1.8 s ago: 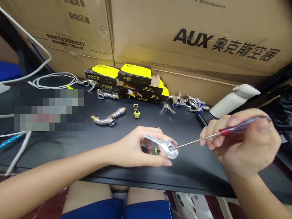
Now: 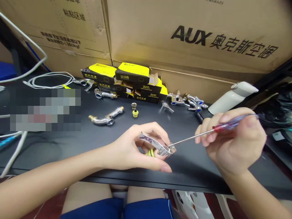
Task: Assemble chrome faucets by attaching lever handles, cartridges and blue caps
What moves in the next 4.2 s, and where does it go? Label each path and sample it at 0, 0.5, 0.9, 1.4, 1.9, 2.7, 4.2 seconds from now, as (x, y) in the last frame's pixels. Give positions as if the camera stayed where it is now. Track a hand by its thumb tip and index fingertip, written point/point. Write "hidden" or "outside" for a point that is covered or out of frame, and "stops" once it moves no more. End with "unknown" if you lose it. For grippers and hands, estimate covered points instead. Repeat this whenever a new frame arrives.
screwdriver with purple and red handle: (215, 130) (187, 133) (182, 137) (183, 136) (184, 137) (225, 123) (218, 133)
chrome lever handle with yellow cartridge: (158, 147) (158, 139) (157, 138) (159, 135) (159, 135) (160, 137) (160, 139)
left hand: (169, 175)/(166, 148) (172, 163)/(165, 133) (169, 160)/(158, 133) (166, 157)/(143, 146) (164, 149)/(150, 142) (166, 152)/(172, 136) (168, 155)/(171, 138)
right hand: (247, 117)/(226, 124) (172, 134)/(171, 128) (164, 148)/(160, 136) (166, 148)/(162, 131) (165, 147)/(163, 131) (262, 106)/(233, 116) (270, 123)/(228, 128)

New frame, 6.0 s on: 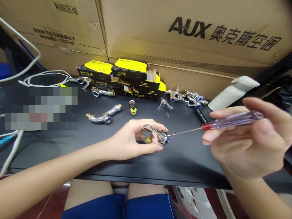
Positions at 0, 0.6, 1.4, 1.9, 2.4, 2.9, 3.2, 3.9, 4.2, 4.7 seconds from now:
screwdriver with purple and red handle: (212, 125) (210, 126) (190, 137) (178, 143) (176, 140) (172, 142) (175, 144) (176, 146) (175, 147) (173, 150)
chrome lever handle with yellow cartridge: (157, 134) (157, 135) (156, 138) (153, 148) (156, 139) (156, 145) (154, 149) (151, 155) (151, 156) (149, 161)
left hand: (162, 149)/(167, 134) (162, 149)/(167, 135) (157, 145)/(168, 132) (151, 139)/(164, 136) (154, 138)/(168, 131) (152, 139)/(164, 135) (151, 140)/(163, 138) (151, 146)/(162, 144) (153, 148)/(161, 145) (151, 155)/(159, 151)
right hand: (253, 120)/(247, 99) (222, 120)/(235, 106) unknown

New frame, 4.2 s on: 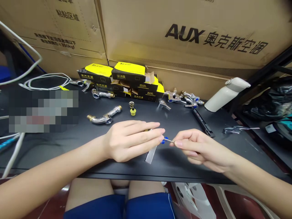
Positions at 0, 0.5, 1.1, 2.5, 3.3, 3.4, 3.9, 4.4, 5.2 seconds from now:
screwdriver with purple and red handle: (172, 141) (170, 144) (166, 133) (166, 135) (166, 139) (172, 134) (171, 120) (166, 119) (166, 119)
chrome lever handle with yellow cartridge: (151, 153) (149, 157) (150, 138) (149, 150) (142, 147) (141, 139) (146, 133) (151, 140) (156, 138)
left hand: (152, 145)/(160, 142) (151, 151)/(158, 147) (150, 132)/(156, 130) (151, 137)/(157, 137) (151, 136)/(155, 136) (149, 129)/(154, 129) (156, 140)/(151, 134) (154, 142)/(155, 138) (158, 144)/(161, 134)
right hand: (175, 144)/(173, 149) (174, 147)/(172, 154) (181, 142)/(173, 136) (173, 139)/(171, 146) (174, 141)/(173, 150) (179, 134)/(178, 142) (169, 121)/(168, 122) (166, 141)/(164, 135) (170, 141)/(167, 138)

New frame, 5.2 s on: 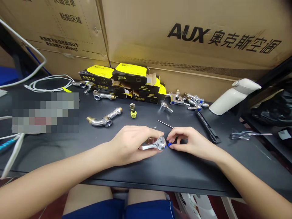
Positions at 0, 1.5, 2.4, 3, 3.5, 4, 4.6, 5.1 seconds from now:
chrome lever handle with yellow cartridge: (156, 144) (158, 142) (155, 132) (156, 134) (156, 132) (156, 132) (158, 131) (160, 136)
small blue cap: (169, 144) (168, 143) (163, 133) (165, 137) (164, 134) (164, 135) (165, 134) (168, 140)
left hand: (158, 151)/(161, 140) (165, 155)/(163, 146) (162, 147)/(159, 135) (163, 151)/(159, 138) (163, 149)/(157, 137) (164, 148)/(158, 136) (163, 148)/(159, 134) (162, 150)/(166, 142)
right hand: (171, 147)/(168, 144) (171, 147)/(174, 141) (168, 152)/(163, 136) (167, 150)/(162, 134) (169, 153)/(163, 138) (171, 150)/(165, 141) (170, 150)/(164, 137) (167, 149)/(163, 136)

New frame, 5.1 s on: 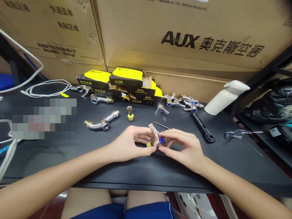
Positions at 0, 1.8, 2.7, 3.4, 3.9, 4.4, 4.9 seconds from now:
chrome lever handle with yellow cartridge: (155, 137) (172, 124) (171, 127) (164, 128) (162, 134) (163, 136) (162, 137)
chrome faucet body with curved spout: (103, 123) (118, 126) (145, 138) (150, 149) (149, 146) (147, 145) (146, 145)
left hand: (157, 151)/(162, 143) (133, 124)/(138, 121) (152, 144)/(151, 138) (156, 146)/(155, 139) (155, 146)/(150, 137) (155, 145)/(154, 134) (153, 145)/(156, 135)
right hand: (162, 150)/(158, 137) (178, 131)/(181, 121) (177, 125)/(172, 120) (171, 136)/(167, 123) (169, 141)/(166, 121) (170, 141)/(161, 126) (170, 141)/(163, 133)

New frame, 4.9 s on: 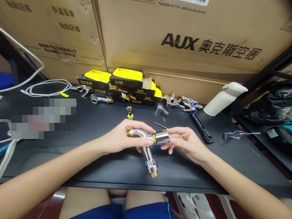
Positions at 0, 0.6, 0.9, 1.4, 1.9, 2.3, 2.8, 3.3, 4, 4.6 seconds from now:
chrome lever handle with yellow cartridge: (162, 137) (161, 135) (161, 144) (162, 149) (159, 133) (160, 146) (160, 141) (162, 144) (167, 143) (167, 145)
chrome faucet body with curved spout: (146, 145) (146, 141) (146, 146) (147, 151) (145, 139) (146, 148) (144, 145) (145, 148) (149, 140) (150, 142)
left hand: (153, 145)/(156, 135) (153, 141)/(154, 135) (153, 148)/(157, 138) (154, 155)/(156, 139) (153, 139)/(149, 130) (154, 151)/(149, 140) (154, 147)/(147, 139) (154, 148)/(149, 142) (153, 130)/(153, 134) (157, 154)/(151, 135)
right hand: (169, 141)/(162, 133) (167, 145)/(164, 145) (169, 150)/(167, 163) (179, 144)/(155, 143) (177, 146)/(155, 146) (175, 142)/(155, 141) (172, 161)/(155, 161) (166, 158)/(166, 141) (163, 154)/(168, 139) (163, 155)/(167, 143)

